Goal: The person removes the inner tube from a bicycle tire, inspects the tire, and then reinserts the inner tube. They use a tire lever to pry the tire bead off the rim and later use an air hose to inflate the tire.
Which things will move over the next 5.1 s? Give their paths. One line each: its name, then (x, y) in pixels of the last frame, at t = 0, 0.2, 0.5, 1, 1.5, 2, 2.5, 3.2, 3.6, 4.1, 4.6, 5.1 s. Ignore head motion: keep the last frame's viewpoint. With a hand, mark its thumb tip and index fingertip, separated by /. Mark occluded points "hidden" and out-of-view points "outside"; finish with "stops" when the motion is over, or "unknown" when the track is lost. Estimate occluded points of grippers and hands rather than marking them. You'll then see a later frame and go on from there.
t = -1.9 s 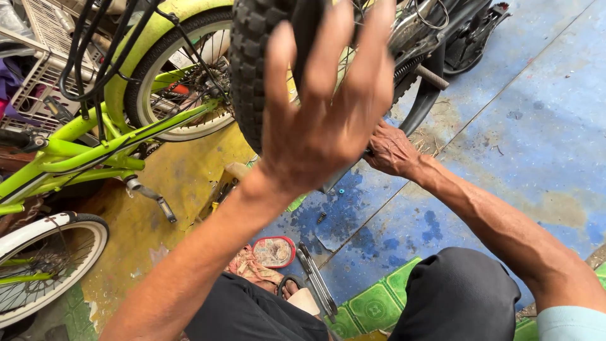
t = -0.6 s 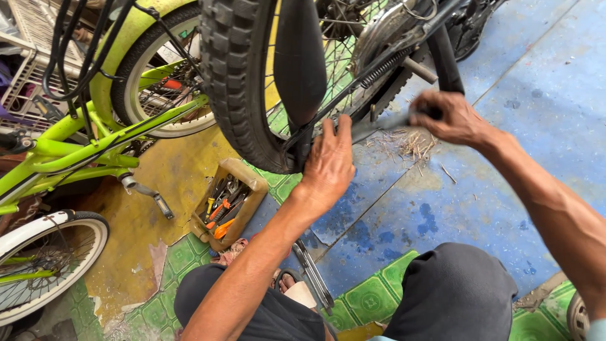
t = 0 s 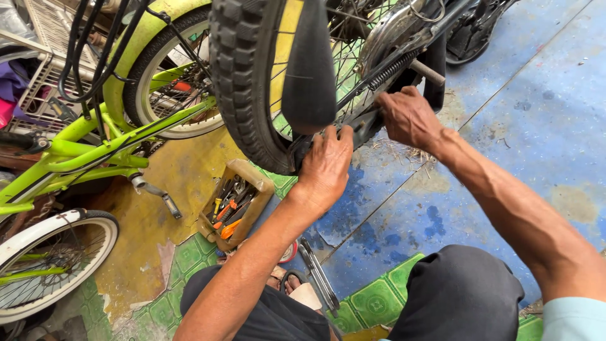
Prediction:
black rubber inner tube: (309, 85) (320, 105) (344, 127) (356, 135) (348, 134) (312, 128) (315, 126) (341, 127) (331, 123) (312, 122) (281, 110) (284, 109)
bicycle wheel with knobby black tire: (270, 83) (271, 84) (269, 88) (277, 87) (268, 87) (251, 88) (252, 86) (261, 88) stops
left hand: (340, 165)/(343, 137) (335, 172)/(341, 142) (331, 157)/(336, 131) (336, 168)/(344, 139) (313, 143)/(322, 129) (331, 142)/(326, 137) (327, 143)/(329, 127) (331, 161)/(335, 147) (329, 161)/(337, 130) (329, 152)/(331, 126) (342, 146)/(343, 131) (340, 148)/(342, 131)
right hand: (386, 108)/(382, 106) (392, 109)/(379, 105) (384, 113)/(370, 103) (372, 122)/(385, 113) (372, 119)/(384, 120) (376, 116)/(390, 118) (366, 114)/(387, 116) (363, 119)/(364, 98) (361, 128)/(366, 121) (337, 165)/(339, 140) (359, 154)/(360, 144) (354, 157)/(368, 154)

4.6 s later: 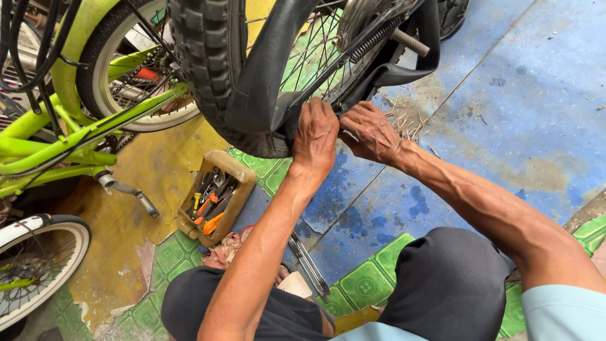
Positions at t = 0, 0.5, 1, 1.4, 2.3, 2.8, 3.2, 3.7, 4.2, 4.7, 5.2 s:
black rubber inner tube: (258, 95) (262, 94) (271, 90) (275, 92) (272, 92) (271, 91) (268, 90) (261, 90) (270, 88) (278, 88) (275, 92)
bicycle wheel with knobby black tire: (232, 71) (233, 70) (242, 75) (245, 77) (242, 76) (242, 75) (238, 71) (234, 67) (245, 67) stops
left hand: (324, 130)/(325, 114) (322, 132)/(323, 114) (322, 133)/(325, 113) (322, 135)/(326, 114) (323, 135)/(325, 115) (325, 135)/(329, 115) (331, 139)/(324, 131) (334, 134)/(327, 121) (336, 130)/(331, 122) (335, 133)/(331, 124) (340, 135)/(335, 118)
right hand: (341, 137)/(342, 127) (337, 141)/(351, 137) (336, 139)/(338, 125) (341, 133)/(341, 124) (337, 140)/(342, 128) (339, 138)/(338, 126) (357, 115)/(353, 90) (345, 107)/(351, 101) (344, 107)/(350, 106) (345, 102)/(348, 103) (351, 125)/(347, 108)

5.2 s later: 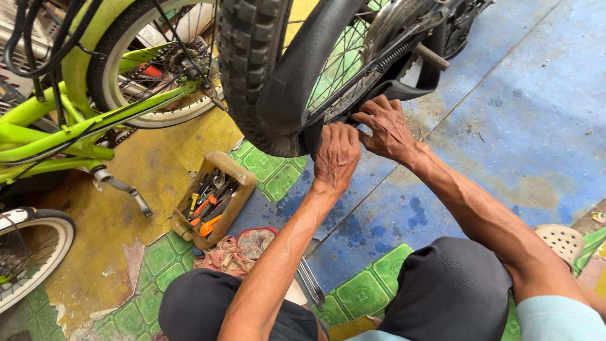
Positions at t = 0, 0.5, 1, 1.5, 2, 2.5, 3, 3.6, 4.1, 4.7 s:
black rubber inner tube: (286, 97) (283, 95) (292, 95) (305, 98) (329, 115) (340, 122) (346, 120) (348, 118) (345, 118) (339, 119)
bicycle wheel with knobby black tire: (261, 70) (264, 63) (265, 64) (271, 58) (285, 72) (292, 77) (297, 80) (297, 76) (298, 77) (292, 77)
left hand: (347, 143)/(344, 126) (353, 150)/(351, 137) (342, 195)/(347, 192) (289, 112)/(291, 111) (295, 119)/(297, 117) (303, 120)/(304, 118) (307, 121)/(309, 117) (311, 113)/(318, 105) (310, 110)/(316, 102) (329, 115)/(338, 105)
right hand: (357, 134)/(354, 117) (355, 137)/(350, 120) (350, 137)/(348, 118) (350, 133)/(345, 121) (357, 130)/(348, 123) (364, 131)/(354, 123) (359, 131)/(355, 121) (351, 131)/(358, 124) (354, 127)/(358, 120) (363, 122)/(358, 116)

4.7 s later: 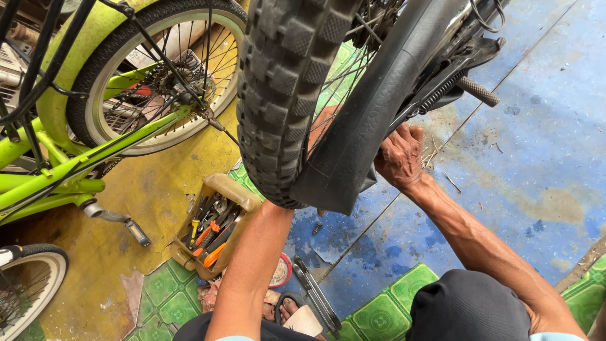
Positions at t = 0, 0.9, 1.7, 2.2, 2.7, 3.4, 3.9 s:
left hand: (344, 143)/(352, 131) (347, 139)/(354, 124) (349, 136)/(356, 122) (317, 132)/(322, 115) (329, 130)/(334, 108) (337, 130)/(346, 106) (347, 140)/(350, 110)
right hand: (376, 141)/(370, 136) (382, 147)/(367, 132) (383, 143)/(368, 139) (379, 143)/(368, 140) (380, 143)/(367, 141) (383, 144)/(374, 130) (373, 135)/(375, 111)

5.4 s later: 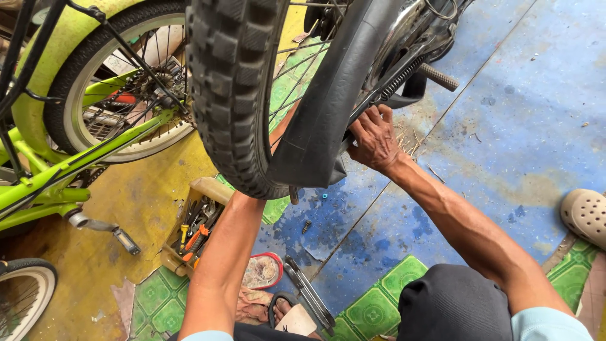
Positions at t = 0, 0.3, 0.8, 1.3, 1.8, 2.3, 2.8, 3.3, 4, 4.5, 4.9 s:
black rubber inner tube: (322, 123) (325, 129) (342, 120) (363, 118) (355, 111) (330, 104) (336, 111) (329, 115) (386, 96) (412, 60) (425, 35)
bicycle wheel with knobby black tire: (260, 95) (258, 97) (268, 93) (280, 86) (286, 84) (286, 78) (284, 84) (273, 85) (280, 83) (286, 88) (288, 88)
left hand: (309, 130)/(313, 102) (306, 131)/(311, 103) (310, 136)/(314, 116) (294, 118)/(296, 104) (297, 117)/(297, 105) (312, 121)/(314, 108) (333, 121)/(336, 108) (326, 126)/(329, 114) (295, 126)/(299, 118) (290, 134)/(294, 127) (296, 142)/(299, 133)
right hand: (347, 135)/(344, 117) (335, 132)/(338, 117) (331, 143)/(330, 117) (326, 181)/(329, 154) (295, 155)/(303, 138) (320, 153)/(311, 145) (320, 197)/(310, 171) (347, 156)/(346, 140) (376, 112)/(374, 105) (372, 110)/(370, 104) (358, 121)/(366, 121)

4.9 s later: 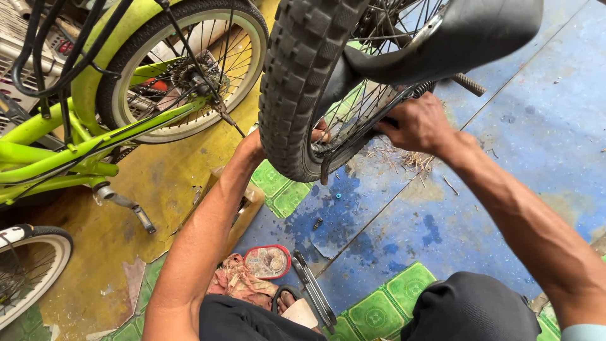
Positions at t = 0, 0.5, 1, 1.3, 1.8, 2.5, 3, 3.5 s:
black rubber inner tube: (454, 47) (428, 36) (406, 14) (401, 117) (376, 146) (363, 134) (358, 137) (356, 141)
bicycle wheel with knobby black tire: (317, 87) (318, 87) (306, 84) (305, 79) (302, 85) stops
left hand: (323, 136)/(326, 129) (304, 133)/(314, 113) (297, 138)/(305, 122) (284, 113)/(293, 108) (327, 208)/(327, 199) (329, 166)/(322, 149) (336, 167)/(331, 148) (330, 168)/(326, 165)
right hand: (380, 125)/(388, 126) (365, 134)/(358, 127) (366, 156)/(359, 156) (368, 162)/(346, 147) (395, 141)/(385, 139) (383, 115)/(373, 106) (370, 127)/(367, 120) (376, 134)/(367, 119)

